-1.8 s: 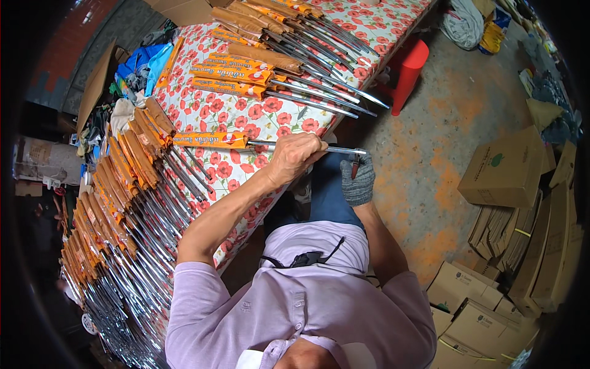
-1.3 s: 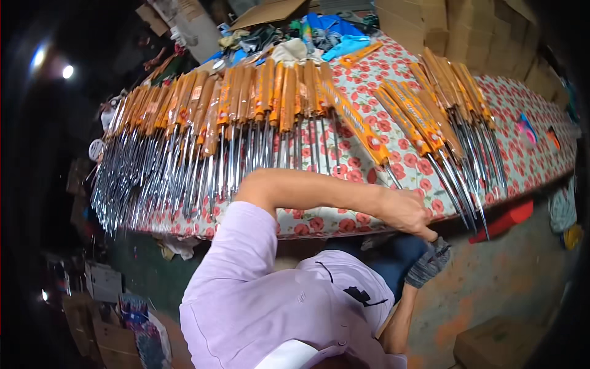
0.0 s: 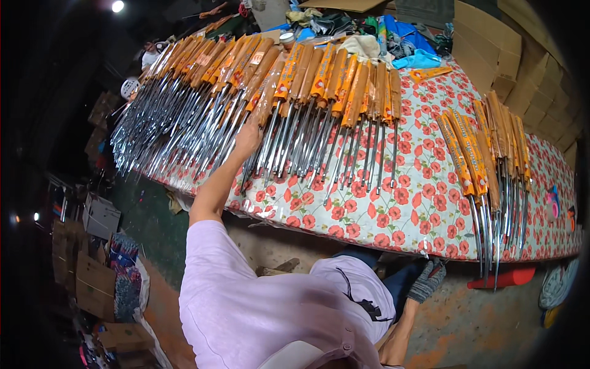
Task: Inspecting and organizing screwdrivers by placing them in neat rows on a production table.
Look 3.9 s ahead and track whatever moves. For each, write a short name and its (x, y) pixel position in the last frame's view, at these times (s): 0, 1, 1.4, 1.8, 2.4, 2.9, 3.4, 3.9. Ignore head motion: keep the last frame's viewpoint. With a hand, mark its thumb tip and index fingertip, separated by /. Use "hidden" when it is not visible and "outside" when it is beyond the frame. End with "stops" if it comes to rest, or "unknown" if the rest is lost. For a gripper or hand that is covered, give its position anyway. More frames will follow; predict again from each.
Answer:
orange-sleeved metal shaft: (470, 196) (470, 196) (470, 196) (470, 196) (466, 194) (447, 212) (442, 220) (440, 222)
small red-handled pliers: (434, 269) (429, 270) (428, 271) (422, 264) (437, 288) (437, 299) stops
left hand: (261, 131)/(259, 118) (259, 97)/(261, 92) (261, 108)/(265, 101) (262, 93)/(259, 87) (469, 244)/(482, 242) (459, 266)/(464, 263) (453, 272)/(458, 268) (450, 278)/(454, 273)
right hand: (431, 262)/(436, 260) (425, 264)/(432, 263) (425, 264)/(433, 263) (416, 258)/(424, 257) (433, 279)/(443, 280) (435, 290)/(445, 294) (438, 291)/(450, 295) (436, 292)/(450, 296)

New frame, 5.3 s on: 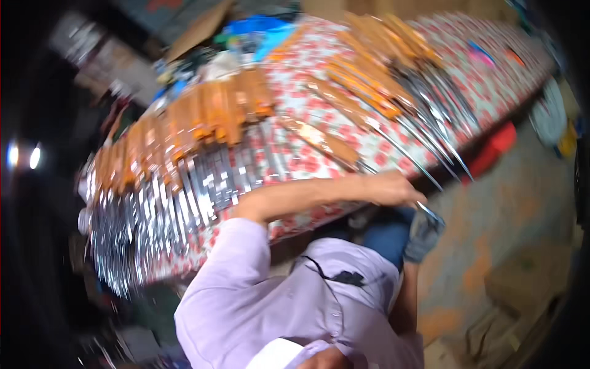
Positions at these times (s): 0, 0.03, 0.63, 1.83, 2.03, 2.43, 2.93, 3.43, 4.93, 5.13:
orange-sleeved metal shaft: (358, 163) (360, 166) (252, 125) hidden hidden hidden hidden hidden hidden hidden
orange-sleeved metal shaft: (373, 126) (373, 126) (373, 126) (367, 131) (371, 141) (364, 159) (362, 162) (361, 163) (321, 154) (239, 135)
small red-handled pliers: (433, 221) (434, 224) (409, 212) (418, 220) (422, 221) (425, 221) (425, 222) (428, 225) (428, 214) (416, 209)
left hand: (406, 205)/(414, 198) (407, 211)/(416, 205) (272, 160)/(278, 157) (402, 169)/(409, 163) (410, 179)/(414, 174) (411, 192)/(412, 185) (409, 197)/(411, 190) (410, 201)/(412, 195) (364, 217)/(365, 208) (273, 186)/(274, 183)
right hand: (417, 213)/(421, 211) (421, 216)/(425, 213) (401, 210)/(410, 201) (407, 213)/(417, 207) (412, 214)/(423, 209) (414, 214)/(427, 210) (414, 216)/(429, 211) (418, 215)/(434, 206) (415, 212)/(422, 206) (408, 206)/(414, 202)

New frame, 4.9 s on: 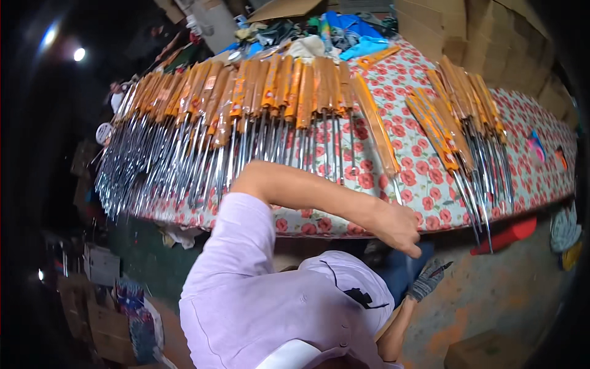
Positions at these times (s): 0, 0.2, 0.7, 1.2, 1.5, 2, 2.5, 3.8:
orange-sleeved metal shaft: (393, 175) (324, 120) (220, 110) (210, 123) hidden hidden hidden hidden
small red-handled pliers: (440, 269) (432, 260) (434, 254) (430, 244) (432, 243) stops
left hand: (401, 247)/(406, 239) (333, 181)/(336, 179) (218, 149)/(218, 149) (213, 148)/(217, 143) (225, 151)/(221, 146) (217, 126)/(214, 123) (226, 125)/(222, 121) (216, 139)/(209, 132)
right hand: (430, 262)/(437, 260) (426, 254)/(432, 253) (424, 251)/(431, 250) (420, 241)/(428, 240) (424, 238)/(430, 238) stops

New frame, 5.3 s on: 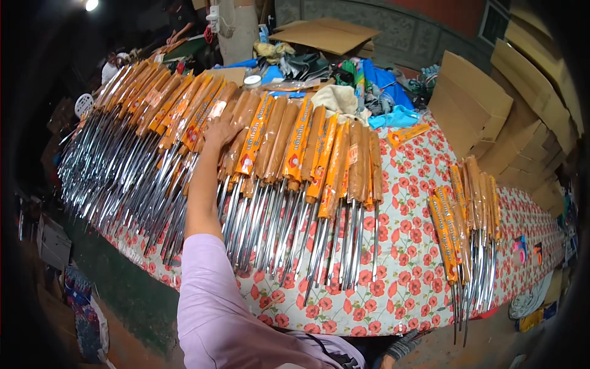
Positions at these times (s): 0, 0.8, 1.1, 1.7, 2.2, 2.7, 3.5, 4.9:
orange-sleeved metal shaft: (453, 281) (453, 281) (455, 274) (446, 293) (443, 319) (443, 324) (441, 323) (435, 325)
small red-handled pliers: hidden (402, 328) (395, 342) (409, 358) (415, 368) (418, 367) (419, 366) (410, 365)
left hand: (241, 123)/(230, 111) (366, 205)/(381, 190) (446, 291)/(457, 283) (438, 325)/(443, 324) (435, 347)/(439, 345) (435, 352)/(442, 349) (436, 351)/(438, 346) (430, 352)/(432, 349)
right hand: (410, 334)/(422, 333) (401, 322)/(404, 321) (393, 338)/(396, 337) (408, 354)/(412, 351) (414, 361)/(423, 361) (417, 360)/(427, 360) (418, 359)/(432, 359) (411, 357)/(418, 358)

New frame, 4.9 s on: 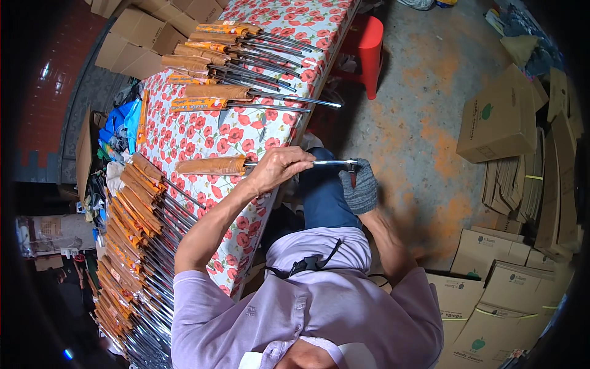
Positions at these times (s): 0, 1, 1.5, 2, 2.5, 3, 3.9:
orange-sleeved metal shaft: (250, 165) (205, 194) stops
orange-sleeved metal shaft: (228, 104) (241, 131) (245, 153) (245, 157) (245, 159) (243, 160) (241, 162)
left hand: (311, 166)/(313, 159) (296, 142)/(296, 134) (308, 153)/(303, 146) (312, 160)/(308, 153) (315, 159)/(310, 153) (317, 160)/(311, 155) (315, 165)/(308, 160)
right hand: (337, 175)/(350, 163) (338, 172)/(346, 158) (335, 170)/(342, 157) (335, 170)/(348, 155) (338, 169)/(351, 153) (341, 167)/(355, 150) (338, 171)/(349, 161)

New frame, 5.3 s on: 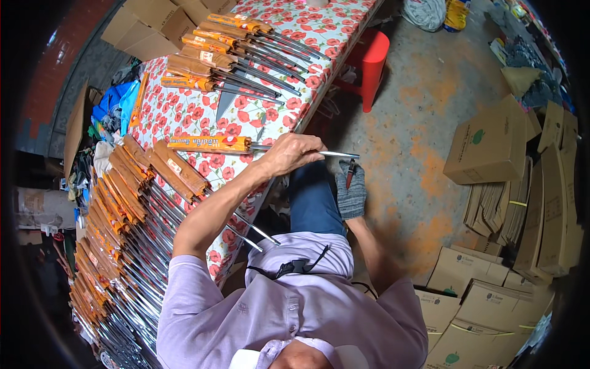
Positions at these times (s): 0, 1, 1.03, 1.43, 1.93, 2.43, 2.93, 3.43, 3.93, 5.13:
orange-sleeved metal shaft: (195, 200) (195, 200) (195, 200) (195, 200) (195, 200) (195, 200) (195, 200) (195, 200) (176, 209) (127, 306)
orange-sleeved metal shaft: (208, 190) (208, 190) (208, 190) (208, 190) (208, 190) (208, 190) (208, 190) (208, 190) (208, 190) (163, 241)
orange-sleeved metal shaft: (253, 146) (247, 149) (247, 149) (246, 149) (244, 150) (243, 151) (246, 151) (235, 157) (221, 176) (171, 240)
small red-handled pliers: (350, 174) (345, 179) (345, 179) (343, 179) (342, 180) (340, 179) (341, 181) (343, 190) (293, 189) (234, 183)
left hand: (320, 158)/(320, 151) (318, 165)/(314, 159) (318, 165)/(314, 159) (316, 166)/(311, 159) (312, 167)/(307, 162) (312, 167)/(306, 162) (315, 168)/(307, 163) (302, 184)/(299, 176) (232, 220)/(222, 209) (188, 280)/(184, 269)
right hand: (336, 174)/(349, 163) (330, 176)/(345, 160) (330, 176)/(344, 161) (329, 176)/(344, 160) (328, 177)/(344, 159) (327, 177)/(342, 159) (326, 177)/(342, 167) (331, 185)/(341, 174) (282, 200)/(280, 193) (228, 199)/(228, 193)

